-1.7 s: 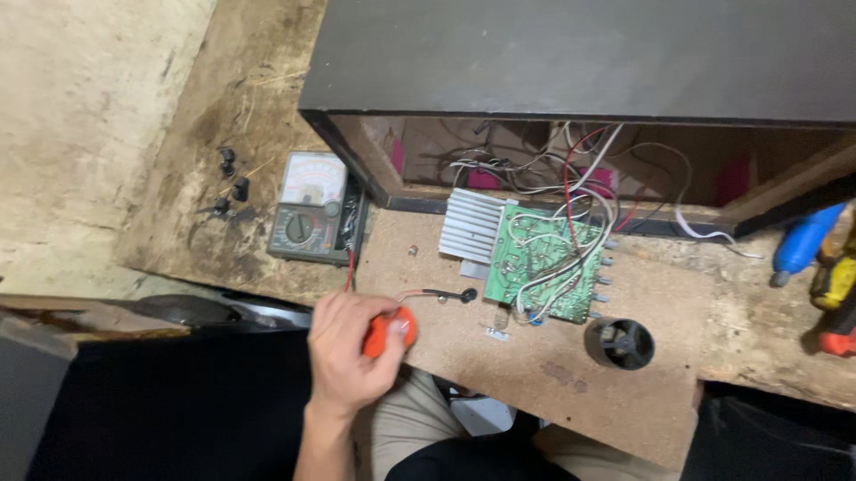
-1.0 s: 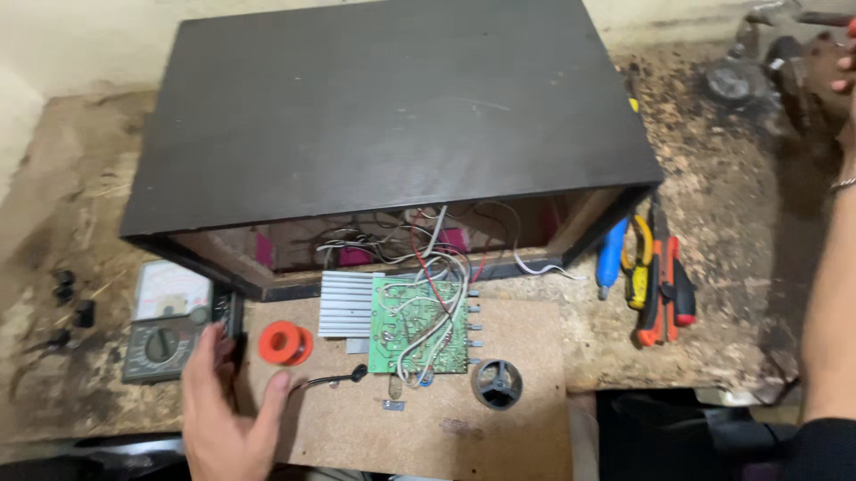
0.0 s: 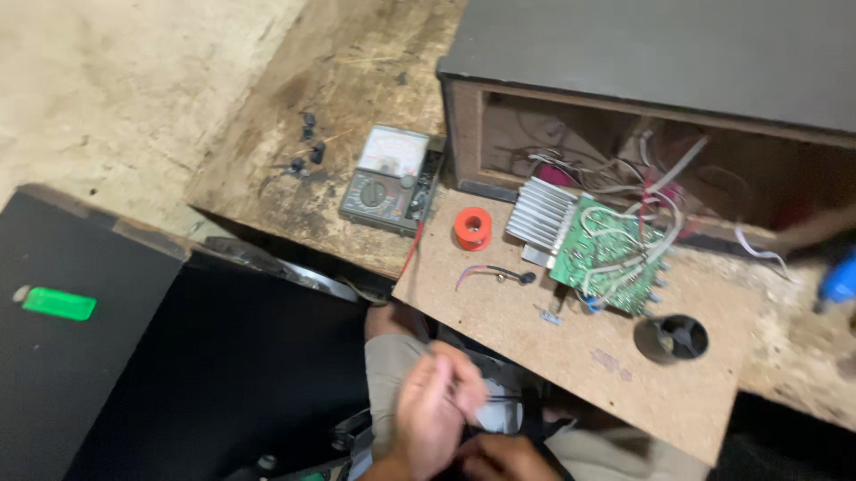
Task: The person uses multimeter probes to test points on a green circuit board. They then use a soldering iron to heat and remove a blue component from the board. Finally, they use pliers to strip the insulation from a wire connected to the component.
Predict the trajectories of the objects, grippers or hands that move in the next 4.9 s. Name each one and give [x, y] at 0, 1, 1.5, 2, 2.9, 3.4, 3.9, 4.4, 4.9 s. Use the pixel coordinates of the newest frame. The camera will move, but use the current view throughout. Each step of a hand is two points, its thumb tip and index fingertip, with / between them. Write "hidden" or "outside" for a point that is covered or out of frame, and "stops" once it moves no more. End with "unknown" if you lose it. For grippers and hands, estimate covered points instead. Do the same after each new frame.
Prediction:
red multimeter probe with lead: [411, 261] [365, 311] [619, 399] [197, 400] [548, 266] [543, 268] stops
black multimeter probe with lead: [439, 354] [415, 416] [579, 368] [783, 249] [643, 277] [637, 274] [636, 275] [632, 276] [639, 278]
left hand: [439, 357]/[461, 379] [348, 349]/[371, 299] [551, 467]/[562, 458] [195, 444]/[198, 369] [575, 258]/[572, 251] [571, 257]/[570, 253] [572, 258]/[569, 254] [571, 259]/[569, 258] [571, 258]/[568, 251]
right hand: [479, 444]/[476, 449] [420, 426]/[428, 432] outside/[597, 400] [774, 260]/[740, 263] [620, 279]/[616, 270] [615, 279]/[613, 266] [613, 281]/[611, 269] [611, 287]/[608, 270] [617, 280]/[615, 270]

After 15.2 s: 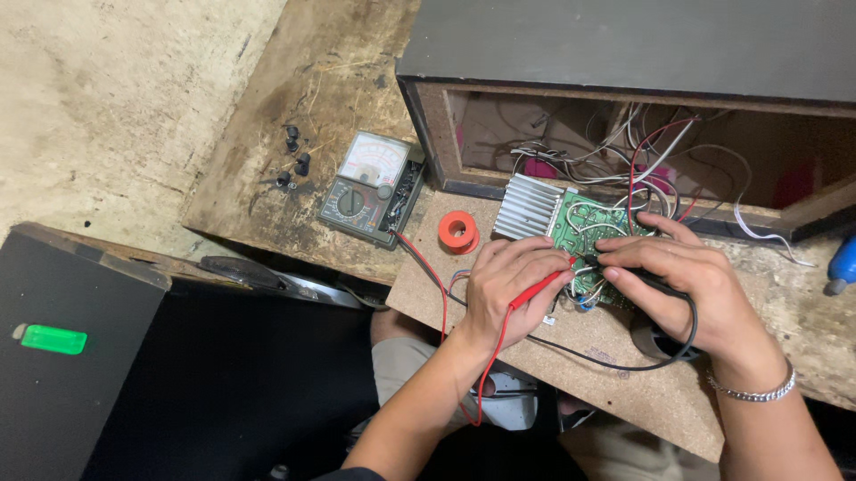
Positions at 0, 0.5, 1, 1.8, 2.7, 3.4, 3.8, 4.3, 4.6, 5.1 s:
red multimeter probe with lead: [540, 285] [538, 284] [538, 284] [537, 284] [529, 279] [531, 280] [530, 280] [530, 280] [533, 280] [522, 277]
left hand: [571, 270]/[567, 267] [570, 269]/[568, 267] [570, 269]/[565, 267] [570, 268]/[565, 267] [561, 264]/[559, 263] [561, 264]/[559, 264] [562, 263]/[559, 264] [561, 264]/[559, 264] [567, 266]/[561, 266] [556, 262]/[553, 255]

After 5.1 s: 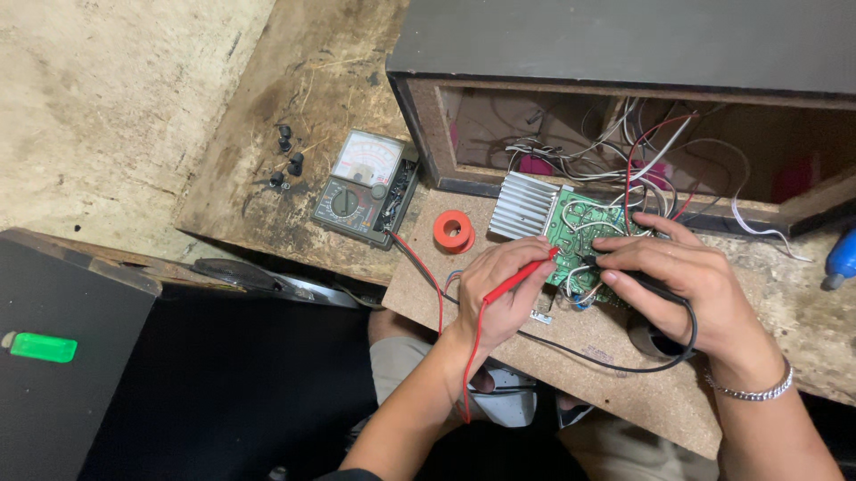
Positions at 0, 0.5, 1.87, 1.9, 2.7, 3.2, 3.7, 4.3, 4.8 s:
red multimeter probe with lead: [518, 278] [513, 273] [504, 272] [504, 273] [504, 273] [507, 273] [505, 273] [509, 271] [525, 244]
black multimeter probe with lead: [630, 275] [626, 257] [612, 274] [612, 274] [624, 268] [625, 268] [624, 268] [630, 255] [628, 252]
left hand: [551, 262]/[548, 255] [544, 259]/[539, 249] [532, 262]/[531, 257] [532, 262]/[531, 256] [534, 261]/[531, 255] [536, 262]/[533, 256] [534, 262]/[532, 259] [542, 261]/[538, 250] [555, 229]/[552, 217]
right hand: [605, 280]/[602, 272] [608, 272]/[599, 242] [602, 283]/[588, 266] [601, 284]/[587, 267] [609, 275]/[596, 255] [610, 274]/[597, 253] [608, 276]/[595, 257] [610, 264]/[599, 235] [611, 257]/[596, 225]

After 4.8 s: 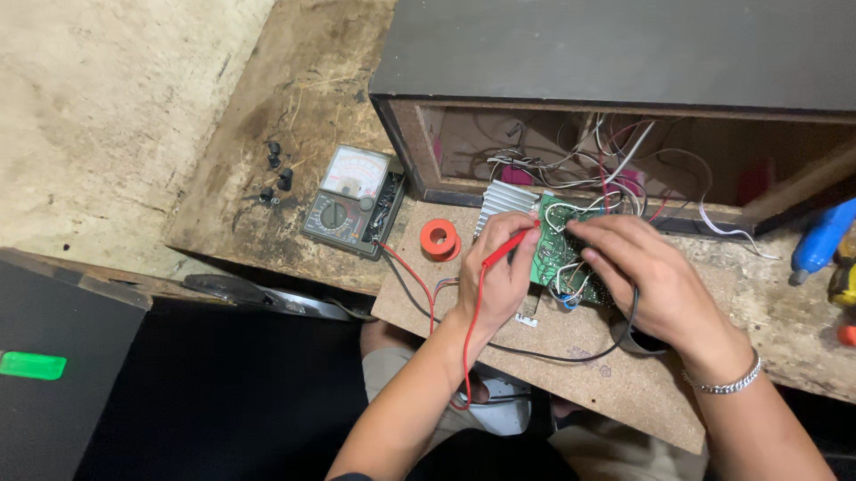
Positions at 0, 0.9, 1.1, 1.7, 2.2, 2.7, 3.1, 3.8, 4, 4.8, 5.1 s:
red multimeter probe with lead: [506, 249] [510, 238] [506, 239] [511, 241] [516, 248] [523, 256] [524, 261] [524, 265] [526, 263] [517, 262] [516, 259]
left hand: [532, 234]/[530, 222] [538, 225]/[539, 214] [536, 225]/[536, 216] [537, 229]/[538, 220] [547, 235]/[547, 225] [554, 236]/[556, 229] [556, 238]/[559, 231] [555, 241]/[561, 231] [552, 241]/[558, 231] [546, 239]/[549, 228] [541, 237]/[545, 224]
right hand: [587, 259]/[571, 229] [583, 254]/[570, 227] [584, 254]/[571, 227] [592, 251]/[579, 225] [598, 251]/[584, 233] [601, 253]/[592, 234] [595, 253]/[590, 228] [584, 254]/[578, 225] [592, 251]/[581, 224] [595, 253]/[586, 235] [594, 254]/[585, 238]

